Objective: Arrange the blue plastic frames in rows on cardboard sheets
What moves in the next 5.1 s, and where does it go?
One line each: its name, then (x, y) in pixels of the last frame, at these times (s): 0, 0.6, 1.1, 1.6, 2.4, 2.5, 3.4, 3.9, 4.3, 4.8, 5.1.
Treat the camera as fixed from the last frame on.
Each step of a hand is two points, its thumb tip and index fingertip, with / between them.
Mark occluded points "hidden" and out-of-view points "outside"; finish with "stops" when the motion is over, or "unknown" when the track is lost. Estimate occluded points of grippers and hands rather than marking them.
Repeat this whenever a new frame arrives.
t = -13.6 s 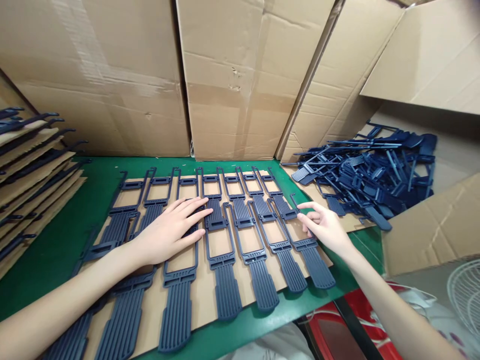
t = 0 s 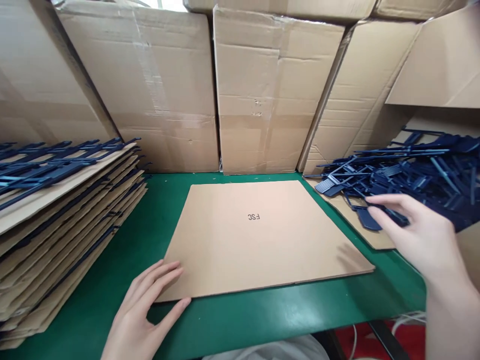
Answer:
blue plastic frame: hidden hidden (349, 174) (363, 147) (195, 218) (204, 217) (207, 218) (205, 213) (202, 210) (192, 207) (190, 209)
blue plastic frame: (341, 181) (341, 181) (346, 172) (367, 142) (214, 216) (224, 214) (227, 214) (225, 210) (222, 203) (218, 206) (217, 208)
right hand: (370, 207)/(369, 204) (335, 188)/(323, 181) (329, 175)/(319, 167) (345, 130)/(356, 133) (207, 221)/(200, 225) (216, 223)/(213, 226) (218, 226)/(213, 223) (216, 226)/(211, 222) (227, 210)/(209, 211) (224, 212)/(207, 213) (223, 215)/(207, 214)

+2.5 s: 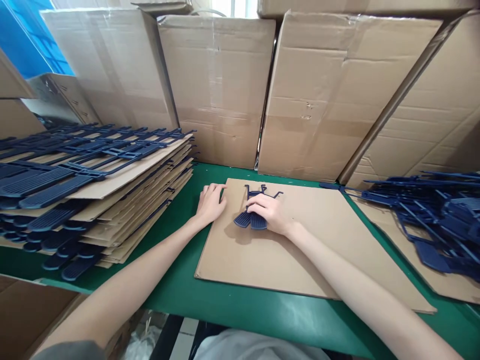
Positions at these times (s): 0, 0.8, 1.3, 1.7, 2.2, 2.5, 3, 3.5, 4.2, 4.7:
blue plastic frame: (250, 205) (250, 206) (250, 201) (245, 199) (234, 195) (232, 196) stops
blue plastic frame: (262, 207) (262, 208) (261, 204) (260, 197) (258, 199) (257, 200) (256, 201) (258, 204) (244, 212) (231, 208)
left hand: (224, 196)/(228, 189) (255, 228)/(257, 199) (253, 225)/(258, 198) (240, 211)/(245, 203) (232, 204)/(230, 199) (240, 211)/(232, 201) (235, 206)/(233, 206) (240, 213)/(239, 196) (243, 199)/(250, 194) (235, 191)/(245, 206)
right hand: (251, 214)/(247, 216) (250, 218)/(246, 214) (248, 217)/(245, 212) (261, 204)/(245, 201) (259, 206)/(245, 203) (258, 208)/(244, 204) (256, 211)/(242, 208) (258, 208)/(246, 205) (244, 228)/(237, 233) (249, 214)/(246, 203)

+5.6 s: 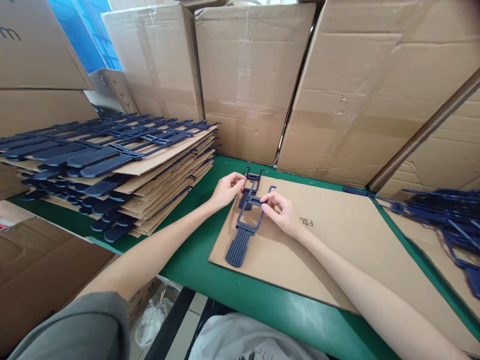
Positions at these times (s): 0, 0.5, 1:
blue plastic frame: (247, 223) (241, 236) (241, 234)
left hand: (246, 182)/(246, 182) (245, 190)/(246, 194) (243, 190)/(245, 194)
right hand: (263, 205)/(262, 204) (254, 220)/(251, 223) (256, 218)/(249, 218)

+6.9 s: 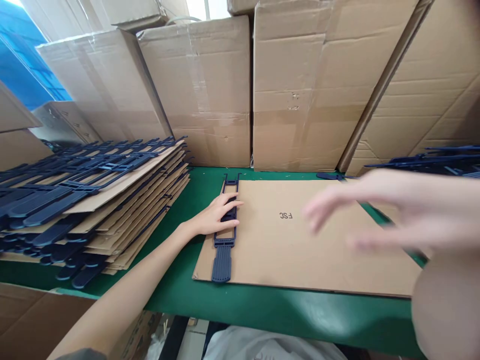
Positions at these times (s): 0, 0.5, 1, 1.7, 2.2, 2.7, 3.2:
blue plastic frame: (345, 178) (345, 178) (346, 181) (346, 182) (329, 183) (304, 185) (267, 188)

